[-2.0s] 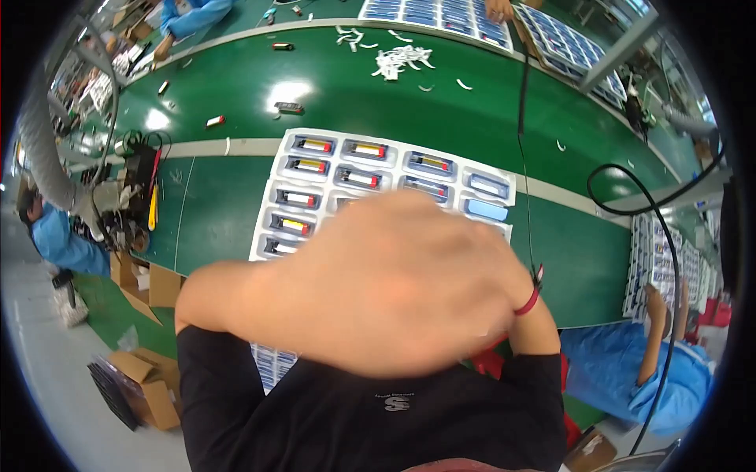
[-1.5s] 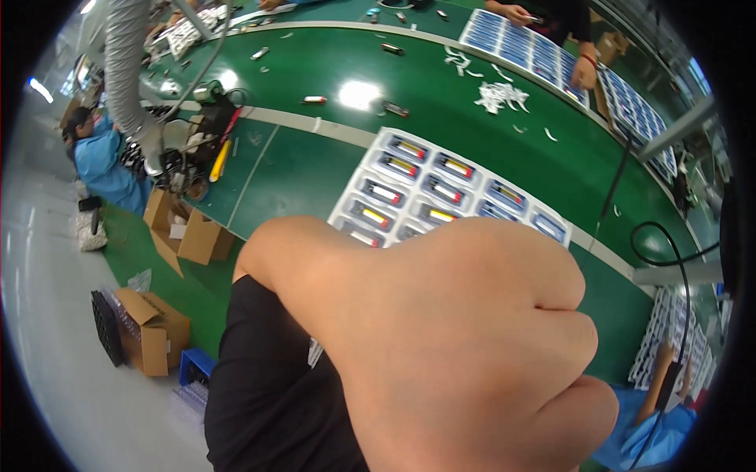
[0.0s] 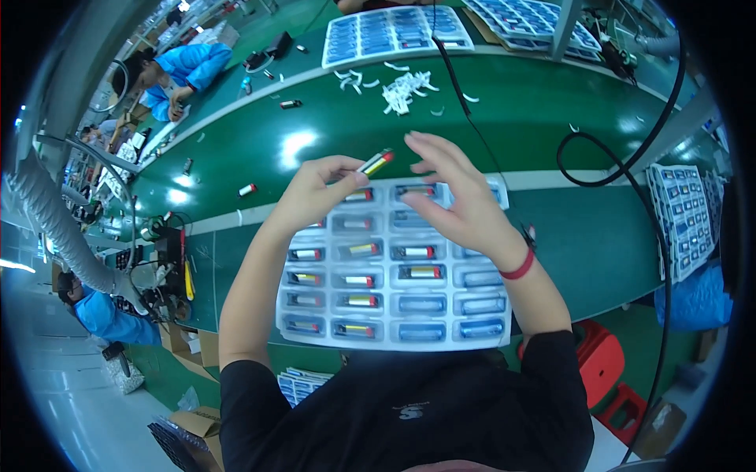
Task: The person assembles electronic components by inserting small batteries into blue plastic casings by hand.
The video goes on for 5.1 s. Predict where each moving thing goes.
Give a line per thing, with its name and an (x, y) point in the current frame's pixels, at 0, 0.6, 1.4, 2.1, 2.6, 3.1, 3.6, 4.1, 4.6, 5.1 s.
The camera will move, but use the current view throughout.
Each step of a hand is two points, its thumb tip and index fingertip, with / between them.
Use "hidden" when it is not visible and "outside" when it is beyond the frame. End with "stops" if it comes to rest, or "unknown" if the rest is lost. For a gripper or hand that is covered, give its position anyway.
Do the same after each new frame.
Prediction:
yellow and silver battery with red end: (374, 163) (441, 166) (414, 182) (405, 183) (406, 185) (402, 178) hidden hidden hidden (419, 305)
blue plastic casing: (421, 304) (421, 304) (392, 233) (400, 184) (403, 186) (400, 174) (400, 178) (395, 189) (417, 289) (419, 305)
silver battery with red end: (247, 189) (247, 189) (247, 189) (247, 189) (247, 189) (247, 189) (247, 189) (247, 189) (247, 189) (325, 161)
left hand: (358, 176)/(361, 170) (406, 284)/(408, 266) (379, 240)/(394, 205) (406, 202)/(408, 166) (410, 201)/(411, 165) (402, 187)/(408, 165) (392, 188)/(397, 164) (394, 203)/(397, 174) (344, 175)/(344, 153) (319, 170)/(313, 162)
right hand: (416, 182)/(414, 152) (458, 157)/(451, 146) (437, 182)/(428, 165) (426, 183)/(426, 170) (430, 180)/(429, 171) (425, 179)/(427, 162) (425, 183)/(421, 157) (417, 193)/(415, 175) (443, 282)/(439, 270) (428, 273)/(424, 259)

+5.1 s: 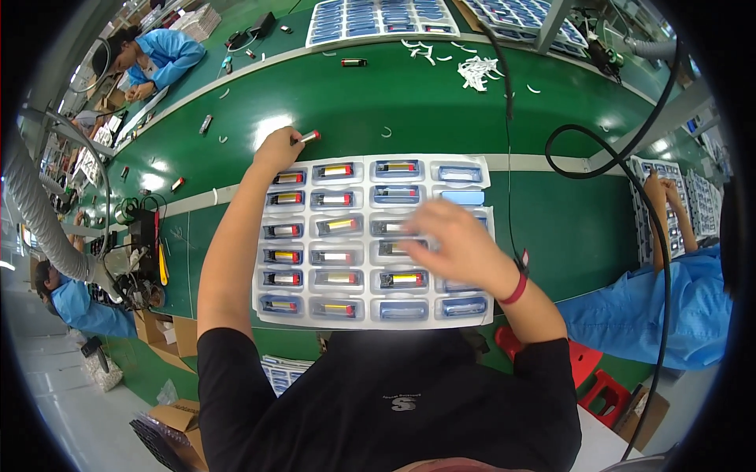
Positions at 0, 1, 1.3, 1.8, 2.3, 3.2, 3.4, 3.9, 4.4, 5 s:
silver battery with red end: (307, 138) (464, 145) (453, 133) (425, 132) (385, 151) (385, 151) (393, 146) hidden hidden (406, 307)
blue plastic casing: (402, 310) (415, 310) (413, 286) (360, 181) (380, 159) (384, 155) (388, 143) (392, 162) (388, 173) (406, 309)
yellow and silver battery with red end: (177, 184) (177, 184) (177, 184) (177, 184) (177, 184) (177, 184) (177, 184) (177, 184) (177, 184) (237, 165)
left hand: (302, 145)/(295, 138) (405, 326)/(403, 318) (404, 293)/(409, 285) (369, 189)/(365, 158) (345, 155)/(379, 141) (354, 143)/(387, 136) (382, 153)/(391, 136) (376, 178)/(383, 152) (376, 186)/(381, 159) (236, 171)/(234, 161)
right hand: (413, 246)/(409, 232) (438, 130)/(431, 120) (432, 142)/(428, 122) (437, 144)/(435, 129) (413, 157)/(410, 143) (410, 150)/(408, 141) (410, 151)/(408, 140) (415, 169)/(405, 138) (411, 176)/(401, 157) (426, 308)/(428, 305)

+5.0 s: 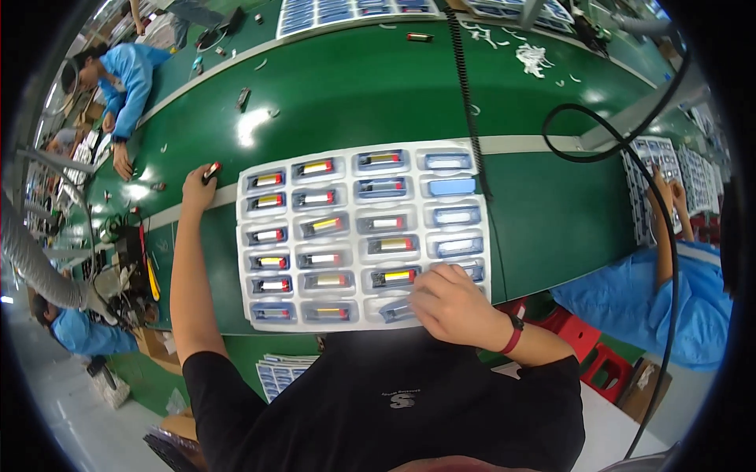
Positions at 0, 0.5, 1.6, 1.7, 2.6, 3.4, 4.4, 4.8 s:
yellow and silver battery with red end: (211, 171) (313, 127) (485, 82) (477, 86) (404, 110) (407, 110) (426, 145) (431, 156)
blue plastic casing: (446, 162) (446, 162) (453, 158) (445, 146) (399, 111) (404, 106) (403, 119) (430, 157)
silver battery with red end: (157, 185) (157, 185) (157, 185) (157, 185) (157, 185) (157, 185) (157, 185) (195, 154)
left hand: (211, 177)/(209, 166) (304, 144)/(302, 114) (434, 163)/(440, 152) (430, 154)/(441, 140) (372, 108)/(397, 97) (394, 116)/(401, 96) (387, 127)/(391, 101) (199, 163)/(195, 149)
right hand: (420, 307)/(421, 304) (408, 305)/(411, 301) (478, 91)/(475, 74) (472, 95)/(469, 79) (426, 109)/(424, 100) (423, 109)/(422, 86) (430, 127)/(421, 107) (449, 150)/(447, 150)

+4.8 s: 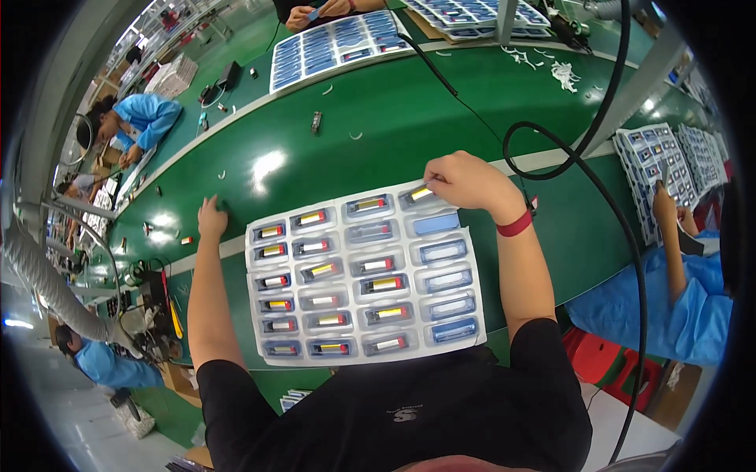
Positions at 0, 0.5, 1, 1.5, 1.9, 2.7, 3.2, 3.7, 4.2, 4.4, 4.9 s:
silver battery with red end: (215, 203) (226, 191) (400, 162) (434, 138) (430, 133) (386, 165) (376, 168) hidden hidden hidden (432, 224)
blue plastic casing: (436, 223) (436, 223) (436, 223) (445, 223) (412, 210) (372, 172) (374, 168) (375, 167) (367, 184) (371, 183) (433, 224)
yellow and silver battery with red end: (187, 241) (187, 241) (187, 241) (187, 241) (187, 241) (187, 241) (187, 241) (187, 241) (187, 241) (187, 241) (242, 213)
left hand: (217, 210)/(213, 197) (230, 196)/(225, 187) (394, 183)/(390, 152) (431, 229)/(431, 216) (414, 224)/(413, 208) (350, 156)/(363, 156) (329, 155)/(369, 153) (367, 176)/(371, 153) (358, 196)/(364, 177) (361, 199)/(364, 173) (233, 227)/(237, 206)
right hand: (436, 187)/(435, 187) (428, 165)/(425, 148) (411, 161)/(406, 149) (437, 135)/(435, 117) (444, 129)/(438, 114) (411, 161)/(403, 145) (396, 162)/(398, 150) (388, 173)/(380, 148) (389, 185)/(375, 169) (387, 186)/(378, 170) (451, 219)/(452, 211)

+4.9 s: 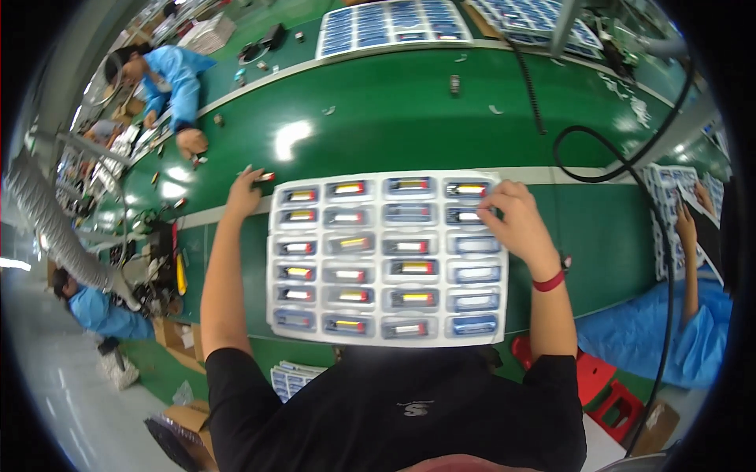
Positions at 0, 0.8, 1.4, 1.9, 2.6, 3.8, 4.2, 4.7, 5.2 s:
yellow and silver battery with red end: (265, 177) (492, 146) (500, 136) (484, 136) (430, 156) hidden (465, 216) (472, 241) (472, 241)
blue plastic casing: (476, 244) (476, 244) (485, 245) (425, 173) (425, 157) (414, 158) (468, 217) (471, 241) (472, 241)
silver battery with red end: (180, 203) (180, 203) (180, 203) (180, 203) (180, 203) (180, 203) (180, 203) (217, 181) (473, 166)
left hand: (253, 190)/(260, 169) (435, 185)/(425, 166) (473, 252)/(481, 237) (438, 192)/(441, 162) (395, 148)/(425, 142) (403, 166)/(406, 145) (282, 150)/(279, 133) (218, 183)/(215, 176) (429, 176)/(438, 149)
right hand: (486, 214)/(488, 207) (474, 142)/(470, 132) (486, 137)/(483, 122) (490, 139)/(487, 122) (445, 154)/(448, 143) (433, 160)/(431, 139) (485, 210)/(485, 201) (492, 237)/(491, 232) (439, 160)/(436, 137)

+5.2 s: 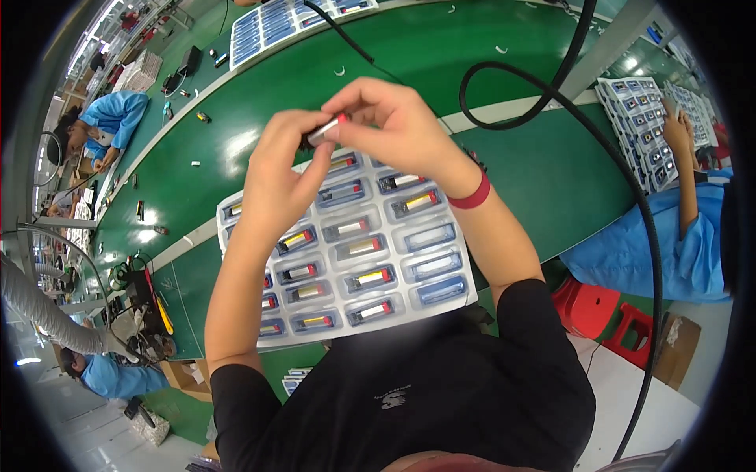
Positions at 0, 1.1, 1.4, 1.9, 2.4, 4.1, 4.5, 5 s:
silver battery with red end: (325, 130) (324, 90) (295, 145) (300, 143) hidden (424, 238) stops
blue plastic casing: (429, 237) (318, 171) (315, 143) (316, 140) (316, 139) (424, 238) stops
yellow and silver battery with red end: (161, 230) (161, 230) (161, 230) (161, 230) (161, 230) (187, 175) (220, 189) (333, 124)
left hand: (335, 153)/(333, 123) (298, 173)/(309, 147) (292, 155)/(317, 127) (281, 139)/(320, 122) (312, 151)/(318, 122) (196, 179)/(184, 171) (305, 179)/(285, 114) (436, 274)/(434, 266)
right hand: (334, 133)/(327, 111) (370, 93)/(355, 80) (342, 130)/(338, 113) (338, 131)/(337, 121) (338, 136)/(327, 117) (432, 208)/(429, 191) (319, 164)/(305, 124) (368, 111)/(354, 97)

